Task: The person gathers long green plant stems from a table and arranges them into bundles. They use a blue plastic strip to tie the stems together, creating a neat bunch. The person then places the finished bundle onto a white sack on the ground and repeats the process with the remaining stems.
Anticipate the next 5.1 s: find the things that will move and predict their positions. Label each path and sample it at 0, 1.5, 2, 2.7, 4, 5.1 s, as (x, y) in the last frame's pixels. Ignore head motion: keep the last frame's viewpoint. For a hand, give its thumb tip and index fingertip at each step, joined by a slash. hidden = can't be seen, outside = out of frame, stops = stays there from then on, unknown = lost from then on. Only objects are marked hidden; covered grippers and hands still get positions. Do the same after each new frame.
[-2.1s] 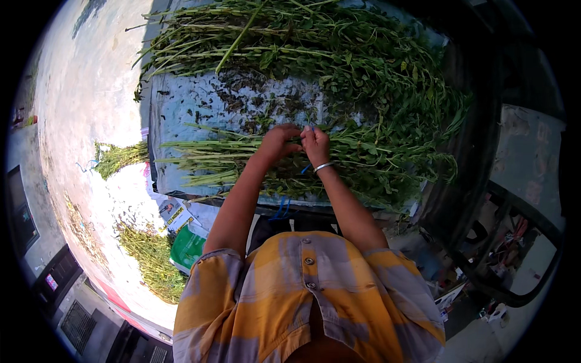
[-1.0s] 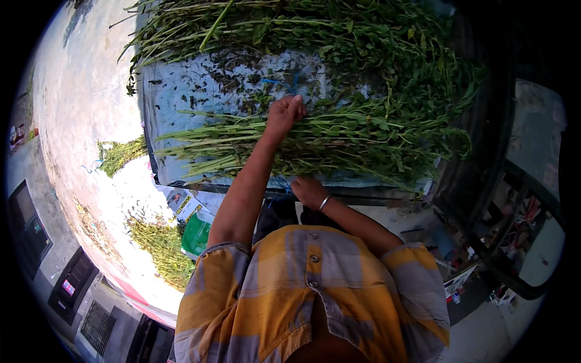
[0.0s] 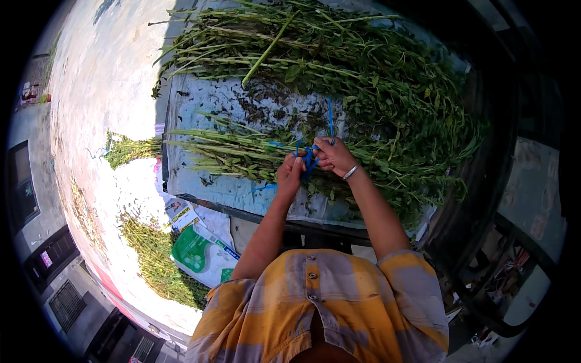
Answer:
blue plastic strip: (310, 158) (293, 154) (300, 163) (298, 169) (308, 180) (294, 173)
left hand: (298, 157)/(303, 168) (310, 165)/(310, 174) (306, 171)/(307, 183) (304, 177)/(301, 191) (312, 188)/(309, 187) (294, 179)/(303, 181)
right hand: (317, 137)/(320, 149) (249, 93)/(250, 91) (315, 162)/(314, 171) (310, 186)/(299, 178) (328, 194)/(336, 194) (310, 180)/(305, 181)

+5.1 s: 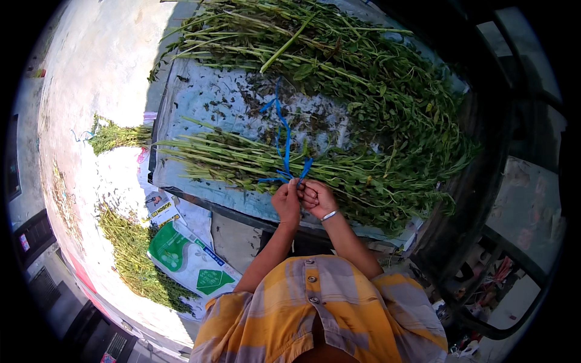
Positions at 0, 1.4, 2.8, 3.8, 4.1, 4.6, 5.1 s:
bundle of long green plant stems: (304, 170) (304, 170) (304, 170) (308, 161) (308, 154) (303, 144) (290, 163)
blue plastic strip: (292, 174) (302, 183) (303, 174) (314, 169) (311, 160) (299, 159) (296, 174)
left hand: (292, 180)/(300, 183) (296, 188)/(300, 191) (299, 184)/(303, 191) (315, 187)/(313, 182) (310, 190)/(306, 187) (303, 198)/(299, 196) (294, 211)/(290, 211)
right hand: (308, 183)/(303, 183) (311, 184)/(318, 187) (314, 189)/(315, 173) (306, 144)/(314, 160) (312, 133)/(320, 149) (299, 144)/(314, 155) (287, 139)/(300, 153)

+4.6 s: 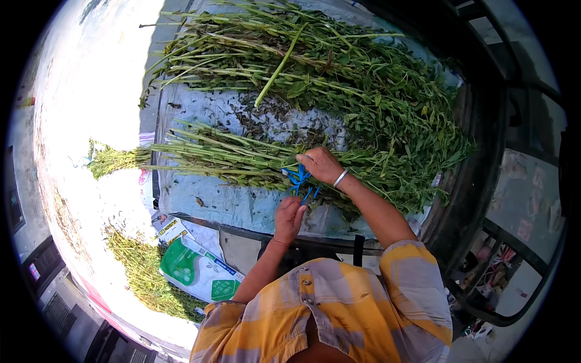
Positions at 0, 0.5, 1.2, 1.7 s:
bundle of long green plant stems: (304, 169) (296, 188) (294, 190) (296, 196)
blue plastic strip: (300, 179) (299, 192) (290, 194) (293, 197)
left hand: (308, 216)/(305, 214) (301, 227)/(298, 228) (290, 204)/(284, 204) (290, 206)/(293, 199)
right hand: (299, 166)/(315, 174) (286, 158)/(301, 170) (289, 206)/(302, 210) (292, 194)/(301, 208)

